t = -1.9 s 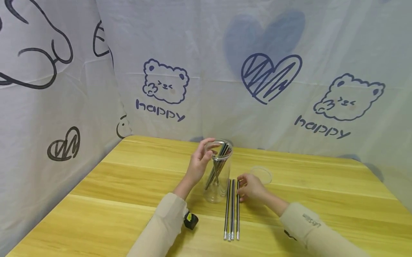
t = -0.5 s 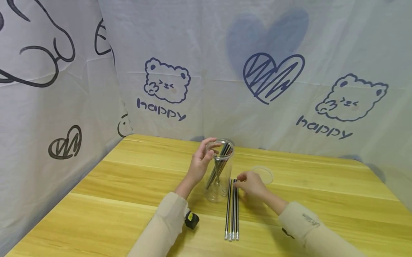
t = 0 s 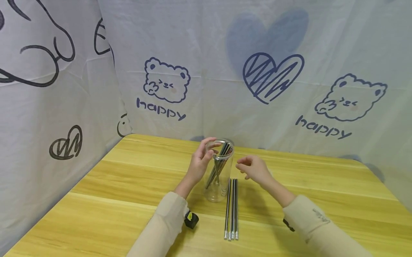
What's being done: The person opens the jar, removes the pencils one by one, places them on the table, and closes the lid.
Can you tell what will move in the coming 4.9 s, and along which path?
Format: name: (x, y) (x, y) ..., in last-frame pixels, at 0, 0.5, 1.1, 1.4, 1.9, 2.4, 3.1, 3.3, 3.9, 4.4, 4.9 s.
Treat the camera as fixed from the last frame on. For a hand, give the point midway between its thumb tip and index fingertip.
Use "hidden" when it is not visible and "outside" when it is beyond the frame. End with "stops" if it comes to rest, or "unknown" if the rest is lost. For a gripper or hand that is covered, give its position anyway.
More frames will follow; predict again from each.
black striped pencil: hidden hidden hidden hidden hidden hidden (221, 164) (226, 157) (237, 144) (248, 137) (260, 132)
right hand: (234, 162) (237, 146) (225, 144) (220, 147) (212, 154) (217, 157) (225, 143) (232, 135) (251, 123) (264, 121) (279, 115)

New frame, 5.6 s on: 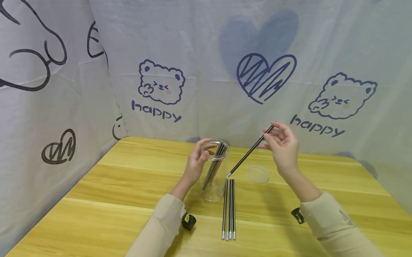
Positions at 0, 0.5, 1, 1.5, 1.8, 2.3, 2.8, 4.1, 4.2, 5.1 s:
black striped pencil: (251, 151) (244, 172) (242, 189) (240, 203) (238, 207) stops
right hand: (262, 129) (248, 145) (241, 160) (236, 172) (234, 177) (233, 180) (231, 166) (220, 150) (219, 151) (218, 156)

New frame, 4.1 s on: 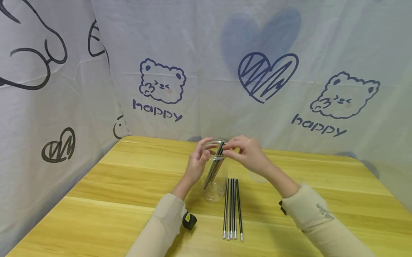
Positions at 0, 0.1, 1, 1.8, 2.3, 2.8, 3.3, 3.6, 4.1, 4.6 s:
red striped pencil: hidden hidden hidden hidden (217, 168) (219, 159) (227, 150) (228, 145) (232, 138) (236, 136)
right hand: (221, 150) (221, 151) (219, 156) (218, 157) (220, 155) (225, 139) (236, 127) (241, 125) (244, 120) (245, 116)

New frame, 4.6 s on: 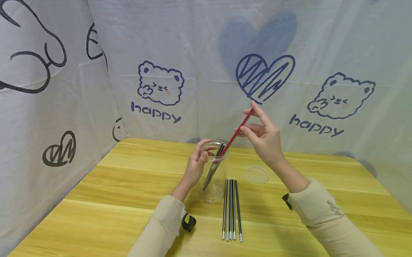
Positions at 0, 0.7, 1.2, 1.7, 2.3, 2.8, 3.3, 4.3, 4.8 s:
red striped pencil: (234, 136) (247, 126) (257, 135) (245, 142) (245, 162) (244, 184) (244, 199) (242, 207) (241, 208)
right hand: (243, 117) (251, 115) (248, 117) (243, 132) (244, 149) (241, 166) (240, 179) (238, 187) (237, 190)

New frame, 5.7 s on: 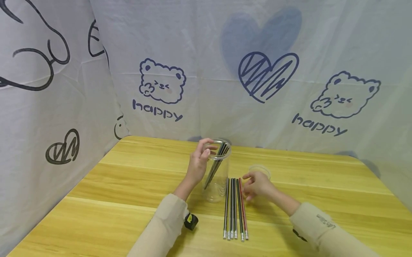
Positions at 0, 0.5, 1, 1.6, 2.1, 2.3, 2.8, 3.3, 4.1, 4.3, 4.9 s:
right hand: (241, 180) (240, 165) (238, 150) (227, 140) (220, 142) (221, 142) (220, 143) (220, 144) (222, 149) (222, 149) (221, 141)

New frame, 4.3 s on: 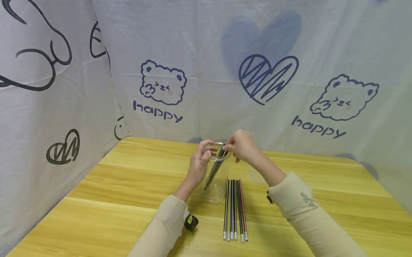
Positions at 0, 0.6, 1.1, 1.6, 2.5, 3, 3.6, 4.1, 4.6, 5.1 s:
dark blue striped pencil: (218, 167) (220, 162) (223, 154) (221, 146) (233, 137) (242, 130) (248, 125) (256, 124) (258, 133) (257, 143)
right hand: (222, 150) (221, 142) (229, 126) (228, 123) (239, 117) (245, 113) (254, 110) (265, 108) (264, 117) (260, 127)

